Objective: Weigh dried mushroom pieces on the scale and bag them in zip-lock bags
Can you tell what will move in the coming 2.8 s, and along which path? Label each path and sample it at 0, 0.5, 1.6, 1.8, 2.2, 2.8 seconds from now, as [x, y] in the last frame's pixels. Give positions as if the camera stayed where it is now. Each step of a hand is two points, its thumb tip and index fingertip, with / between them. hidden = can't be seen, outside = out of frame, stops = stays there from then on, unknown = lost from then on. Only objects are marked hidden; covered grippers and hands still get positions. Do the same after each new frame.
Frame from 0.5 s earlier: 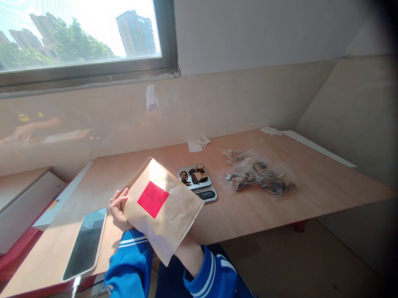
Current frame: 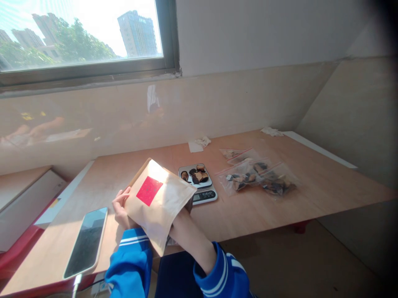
brown paper pouch with red label: [158, 204] [153, 192] [134, 170] [133, 170] [133, 171] [143, 173]
dark dried mushroom piece: hidden [169, 200] [196, 184] stops
left hand: [134, 197]/[129, 197] [135, 196]/[129, 195] [142, 192]/[132, 198] [141, 193]/[131, 198] [141, 193]/[131, 198] [145, 195]/[132, 193]
right hand: [160, 219]/[152, 199] [177, 205]/[168, 203] [199, 188]/[194, 179] [200, 187]/[195, 180] [203, 186]/[197, 180] [183, 197]/[172, 195]

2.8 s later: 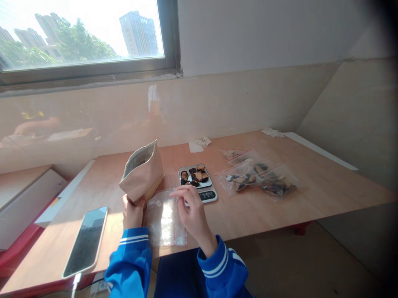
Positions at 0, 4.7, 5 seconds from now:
brown paper pouch with red label: [143, 173] [164, 202] [157, 197]
right hand: [183, 198]/[172, 196] [168, 210]/[159, 199] [171, 207]/[162, 204]

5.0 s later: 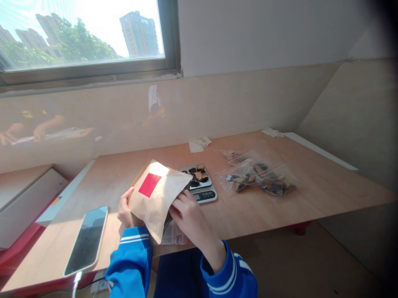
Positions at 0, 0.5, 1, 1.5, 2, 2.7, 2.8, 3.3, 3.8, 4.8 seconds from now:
brown paper pouch with red label: [157, 197] [148, 185] [140, 169] [135, 170] stops
thin dried mushroom strip: hidden [198, 178] [207, 181] [211, 184] [201, 191] [205, 222] [204, 221] [212, 185] [205, 183] hidden
left hand: [140, 197]/[132, 189] [134, 197]/[128, 190] [141, 193]/[134, 195] [142, 192]/[132, 192] [133, 192]/[121, 188] [132, 194]/[122, 189] [132, 194]/[122, 189] [131, 195]/[120, 189] [131, 195]/[121, 189] [174, 216]/[174, 202]
right hand: [171, 206]/[162, 203] [200, 183]/[200, 174] [210, 183]/[210, 180] [212, 182]/[214, 180] [212, 183]/[211, 182] [205, 217]/[206, 210] [208, 223]/[208, 216] [215, 186]/[214, 185] [205, 184]/[201, 179] [221, 184]/[214, 184]

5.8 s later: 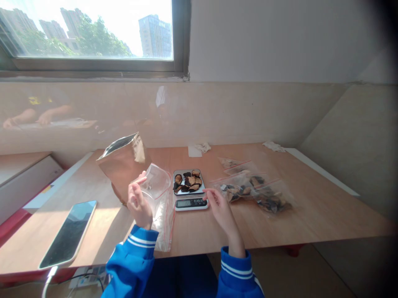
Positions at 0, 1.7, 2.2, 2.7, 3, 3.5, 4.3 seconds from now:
clear zip-lock bag: [155, 187] hidden hidden hidden [166, 189] stops
tan dried mushroom pieces: [193, 180] [194, 179] [195, 180] [193, 176] [189, 171] hidden hidden
brown dried mushroom piece: [195, 187] hidden hidden hidden hidden [198, 191] [196, 169]
right hand: [209, 190]/[203, 192] [193, 186]/[190, 179] [194, 185]/[193, 181] [196, 180]/[195, 178] [187, 171]/[186, 168] [201, 193]/[190, 182] [199, 173]/[195, 168]

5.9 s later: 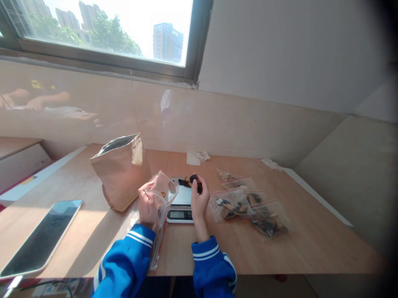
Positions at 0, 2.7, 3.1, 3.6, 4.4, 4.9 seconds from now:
clear zip-lock bag: [162, 194] [166, 200] [166, 203] [163, 203] [170, 202] [189, 224]
dark dried mushroom pieces: [184, 183] [179, 186] [182, 182] [171, 181] hidden hidden
left hand: [150, 193]/[152, 184] [154, 193]/[156, 187] [167, 193]/[167, 183] [154, 195]/[156, 183] [150, 201]/[157, 190] [172, 207]/[172, 200]
right hand: [197, 182]/[194, 176] [183, 182]/[177, 172] [179, 182]/[184, 173] [172, 181]/[176, 172] [181, 206]/[182, 194] [212, 214]/[205, 198]

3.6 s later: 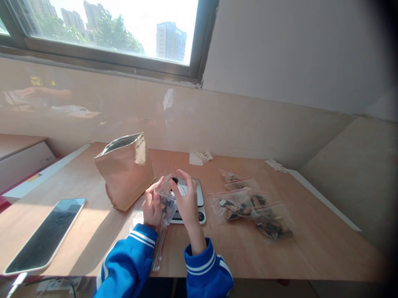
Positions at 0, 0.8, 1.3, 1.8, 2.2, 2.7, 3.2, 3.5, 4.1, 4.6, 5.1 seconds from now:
clear zip-lock bag: [165, 203] [173, 202] [192, 225] [190, 231] [186, 229] [189, 230] stops
left hand: [157, 194]/[159, 182] [153, 201]/[160, 190] [175, 207]/[175, 200] [166, 211]/[174, 207] [162, 211]/[169, 206] [168, 215]/[170, 211] [167, 216]/[166, 214] [168, 216]/[167, 215] [172, 217]/[172, 214] [172, 217]/[172, 215] [175, 220]/[175, 214]
right hand: [175, 181]/[180, 172] [185, 206]/[185, 194] [216, 216]/[208, 199] [218, 215]/[208, 215] [215, 219]/[204, 212] [217, 217]/[213, 214] [220, 218]/[214, 214] [220, 217]/[215, 214] [214, 219]/[213, 216] [216, 219]/[215, 217] [211, 219]/[206, 215]

